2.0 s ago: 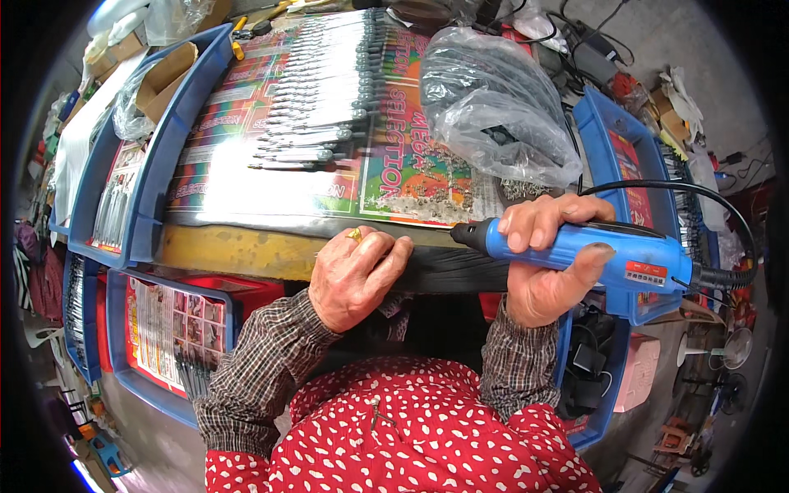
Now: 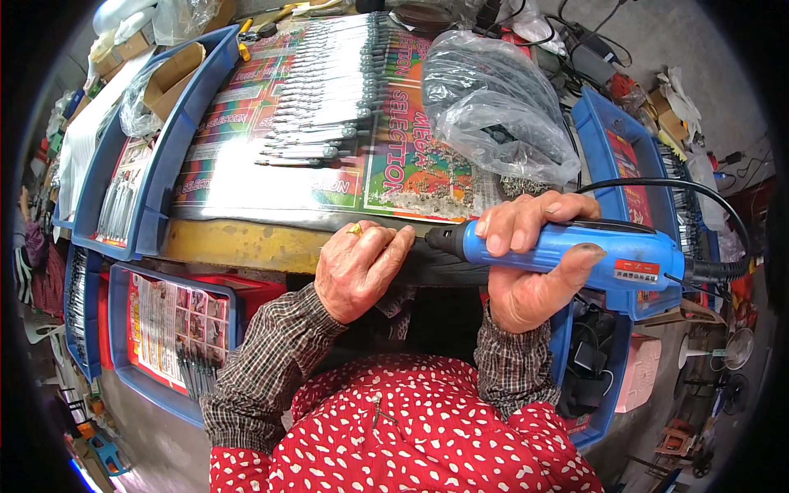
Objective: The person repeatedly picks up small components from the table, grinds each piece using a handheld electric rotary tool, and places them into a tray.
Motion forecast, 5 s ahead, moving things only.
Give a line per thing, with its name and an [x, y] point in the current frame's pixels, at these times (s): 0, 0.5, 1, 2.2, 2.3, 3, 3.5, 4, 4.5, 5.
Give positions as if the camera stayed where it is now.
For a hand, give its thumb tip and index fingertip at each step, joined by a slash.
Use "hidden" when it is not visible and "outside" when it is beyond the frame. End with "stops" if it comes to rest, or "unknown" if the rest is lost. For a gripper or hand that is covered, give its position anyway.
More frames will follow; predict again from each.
blue electric rotary tool: [561, 249] [571, 250] [569, 249] [568, 250] [568, 250] [567, 250] [571, 258] [562, 287] [544, 308] [533, 315]
small metal drawing compass with dark head: hidden hidden hidden hidden hidden hidden [406, 246] [379, 285] [383, 303] [394, 295]
left hand: [395, 249]/[407, 229] [394, 253]/[408, 231] [392, 256]/[409, 233] [393, 255]/[406, 236] [393, 255]/[406, 235] [391, 259]/[407, 234] [395, 250]/[407, 231] [377, 281]/[384, 266] [385, 294]/[392, 291] [400, 286]/[403, 290]
right hand: [609, 264]/[555, 207] [610, 265]/[572, 206] [606, 263]/[568, 207] [599, 261]/[566, 207] [599, 261]/[566, 207] [596, 263]/[565, 208] [591, 270]/[571, 214] [573, 311]/[557, 236] [509, 345]/[525, 259] [502, 358]/[515, 268]

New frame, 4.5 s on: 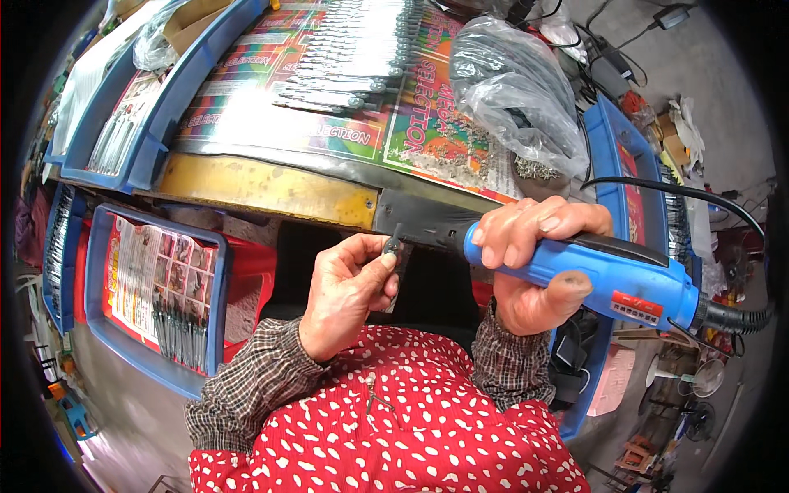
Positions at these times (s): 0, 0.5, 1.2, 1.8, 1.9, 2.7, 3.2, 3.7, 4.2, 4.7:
blue electric rotary tool: [577, 265] [567, 270] [555, 264] [546, 249] [547, 236] [544, 255] [526, 245] [552, 269] [585, 265] [590, 257]
small metal drawing compass with dark head: [390, 263] [398, 256] [402, 249] [405, 248] [403, 248] [405, 248] [407, 247] [405, 244] [305, 191] [254, 123]
left hand: [393, 253]/[399, 251] [408, 247]/[410, 253] [410, 247]/[411, 253] [413, 249]/[415, 255] [411, 248]/[413, 254] [413, 247]/[414, 253] [415, 251]/[417, 258] [414, 245]/[414, 253] [315, 191]/[315, 181] [246, 125]/[245, 118]
right hand: [543, 298]/[560, 219] [535, 312]/[551, 225] [583, 325]/[535, 227] [528, 306]/[510, 210] [529, 293]/[518, 196] [579, 325]/[523, 210] [554, 335]/[497, 212] [554, 330]/[520, 222] [543, 291]/[555, 220] [541, 267]/[557, 214]

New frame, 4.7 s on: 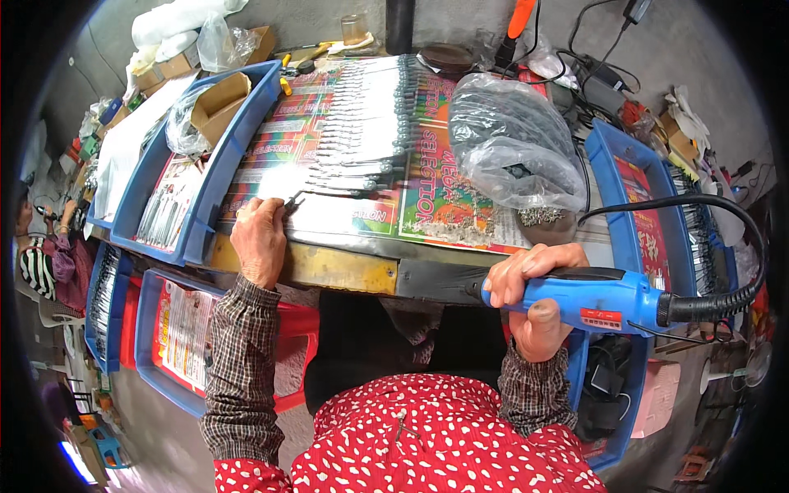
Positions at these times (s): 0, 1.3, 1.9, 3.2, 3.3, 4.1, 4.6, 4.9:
blue electric rotary tool: [571, 296] [583, 279] [581, 260] [574, 263] [574, 265] [575, 273] [579, 280] [580, 282]
small metal drawing compass with dark head: hidden hidden [376, 146] [440, 270] [438, 270] [444, 268] [428, 264] [427, 266]
left hand: [280, 208]/[278, 202] [389, 158]/[392, 145] [383, 150]/[383, 128] [432, 276]/[437, 267] [432, 276]/[436, 269] [428, 274]/[445, 253] [426, 279]/[444, 258] [423, 280]/[444, 259]
right hand: [522, 312]/[539, 263] [548, 287]/[556, 249] [557, 252]/[564, 224] [606, 276]/[576, 228] [608, 284]/[576, 230] [591, 291]/[571, 236] [601, 296]/[578, 242] [602, 296]/[580, 242]

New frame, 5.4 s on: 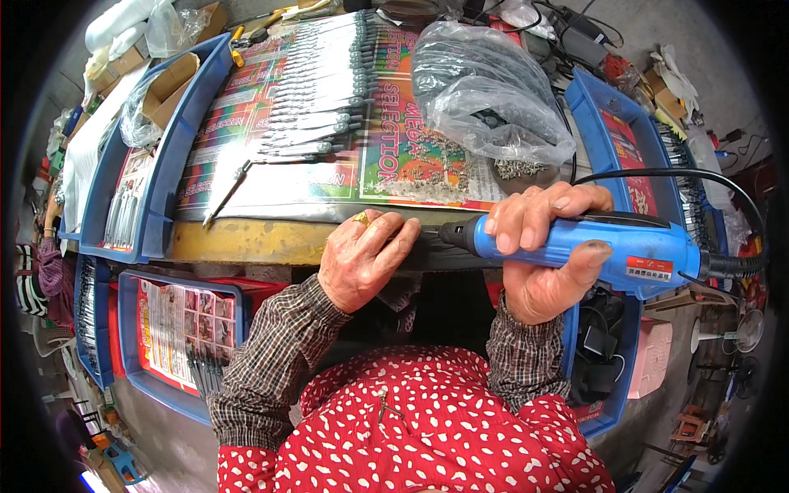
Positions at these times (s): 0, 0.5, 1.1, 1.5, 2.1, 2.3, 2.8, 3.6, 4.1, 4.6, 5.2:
left hand: [392, 249]/[412, 220] [394, 239]/[411, 224] [395, 238]/[409, 223] [397, 235]/[405, 223] [399, 235]/[410, 221] [395, 234]/[405, 220] [396, 240]/[405, 222] [397, 240]/[399, 232] [399, 238]/[401, 229] [395, 238]/[408, 223] [395, 235]/[408, 220]

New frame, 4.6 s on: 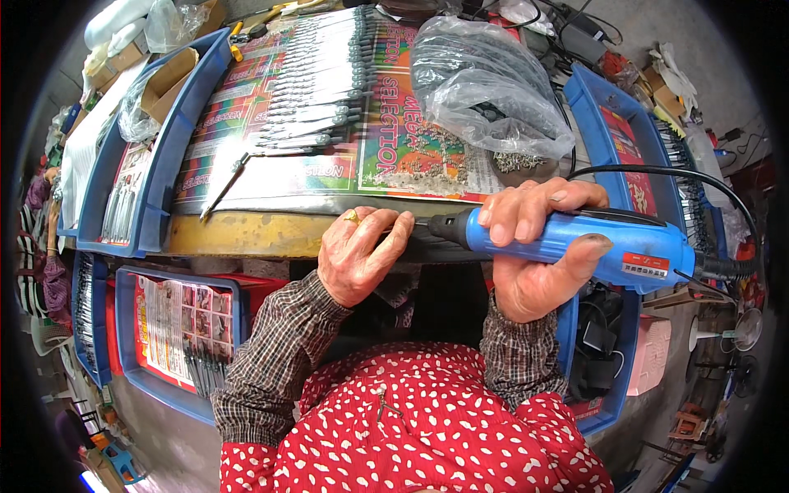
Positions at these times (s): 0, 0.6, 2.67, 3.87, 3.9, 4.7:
blue electric rotary tool: [566, 239] [575, 244] [511, 276] [477, 284] [476, 282] [463, 245]
small metal drawing compass with dark head: [390, 228] [409, 228] [395, 265] stops
left hand: [393, 231]/[406, 215] [393, 228]/[406, 213] [401, 266]/[404, 271] stops
right hand: [610, 257]/[563, 191] [616, 262]/[576, 194] [496, 328]/[499, 234] [497, 360]/[444, 234] [499, 362]/[443, 235] [432, 321]/[428, 204]

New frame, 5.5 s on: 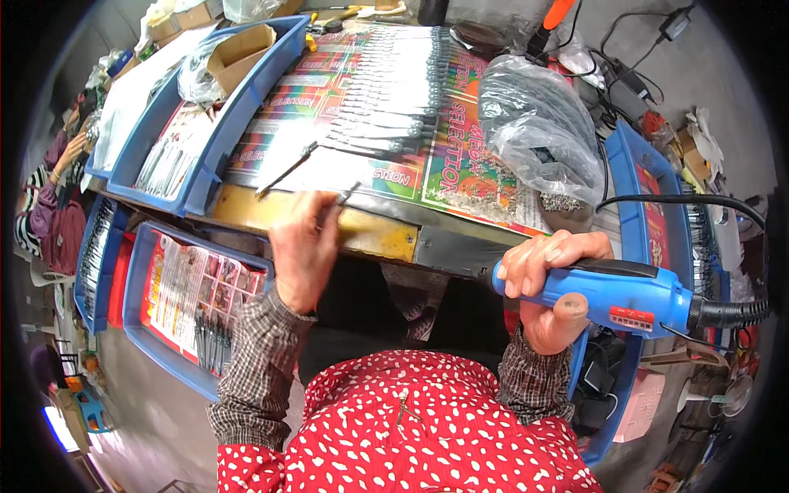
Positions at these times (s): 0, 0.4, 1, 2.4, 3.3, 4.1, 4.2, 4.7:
blue electric rotary tool: [587, 291] [596, 279] [595, 273] [602, 234] [607, 237] [609, 239] stops
small metal drawing compass with dark head: [335, 205] [307, 162] [288, 170] stops
small metal drawing compass with dark head: hidden hidden hidden [406, 148] [465, 228] [473, 221] stops
left hand: [335, 205]/[332, 195] [292, 169]/[297, 156] [399, 140]/[400, 128] [413, 157]/[415, 133] [456, 235]/[466, 222] [467, 224]/[472, 215] [468, 224]/[475, 212] [467, 226]/[478, 213]
right hand: [546, 312]/[563, 250] [550, 293]/[566, 241] [555, 285]/[567, 240] [586, 221]/[591, 199] [603, 227]/[598, 204] [613, 237]/[600, 202] [612, 237]/[600, 202] [603, 233]/[599, 204]

